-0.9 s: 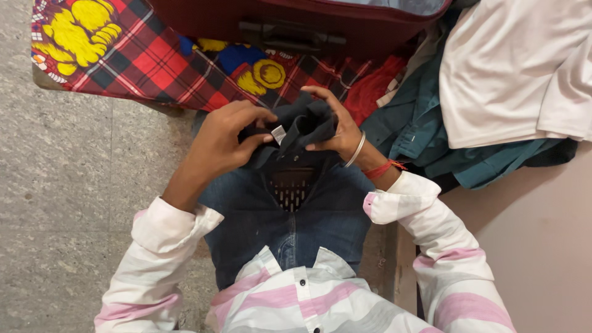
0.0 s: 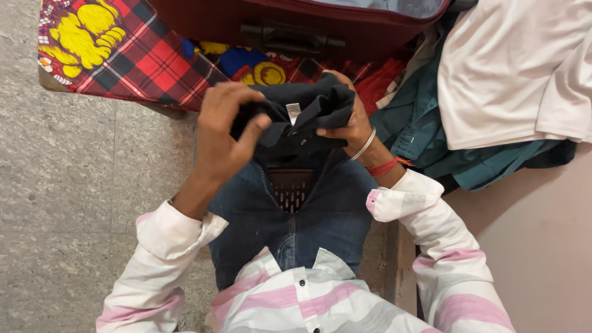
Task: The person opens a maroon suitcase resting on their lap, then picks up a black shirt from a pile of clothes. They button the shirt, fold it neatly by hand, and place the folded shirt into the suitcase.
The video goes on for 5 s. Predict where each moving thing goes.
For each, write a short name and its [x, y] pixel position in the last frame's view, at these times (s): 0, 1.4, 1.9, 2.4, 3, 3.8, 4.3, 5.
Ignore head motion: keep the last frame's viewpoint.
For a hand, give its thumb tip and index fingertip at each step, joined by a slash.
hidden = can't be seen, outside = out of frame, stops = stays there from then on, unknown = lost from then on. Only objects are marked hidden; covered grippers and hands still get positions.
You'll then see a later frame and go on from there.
black polo shirt: [294, 122] [297, 111] [299, 117] [297, 124] [296, 118] [295, 125] [290, 139] [280, 139]
left hand: [269, 114]/[256, 96] [283, 141]/[297, 136] [272, 125]/[266, 121] [287, 156]/[274, 149] [278, 139]/[278, 139] [290, 154]/[281, 118] [267, 122]/[265, 100] [260, 113]/[248, 104]
right hand: [319, 138]/[326, 74] [330, 125]/[340, 66] [317, 132]/[333, 70] [311, 140]/[323, 79] [318, 133]/[329, 75] [310, 129]/[319, 79] [309, 143]/[296, 108] [306, 153]/[288, 120]

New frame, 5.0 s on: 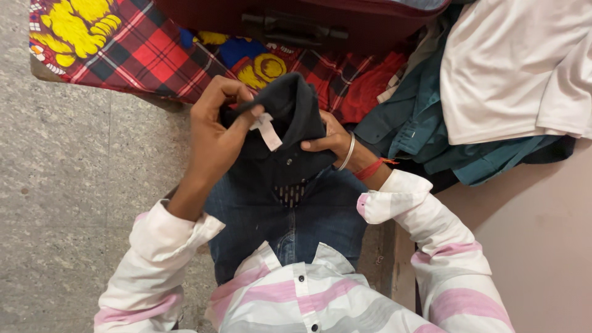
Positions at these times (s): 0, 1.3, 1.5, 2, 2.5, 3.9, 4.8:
black polo shirt: [280, 134] [303, 110] [304, 110] [286, 112] [297, 116] [305, 117] [303, 125]
left hand: [260, 107]/[248, 98] [256, 111]/[249, 94] [247, 104]/[245, 98] [242, 103]/[236, 86] [264, 121]/[243, 82] [254, 129]/[266, 126] [262, 118]/[251, 98]
right hand: [306, 148]/[288, 115] [344, 98]/[328, 82] [346, 93]/[330, 79] [326, 112]/[324, 79] [329, 123]/[333, 81] [335, 116]/[330, 85] [335, 125]/[325, 94]

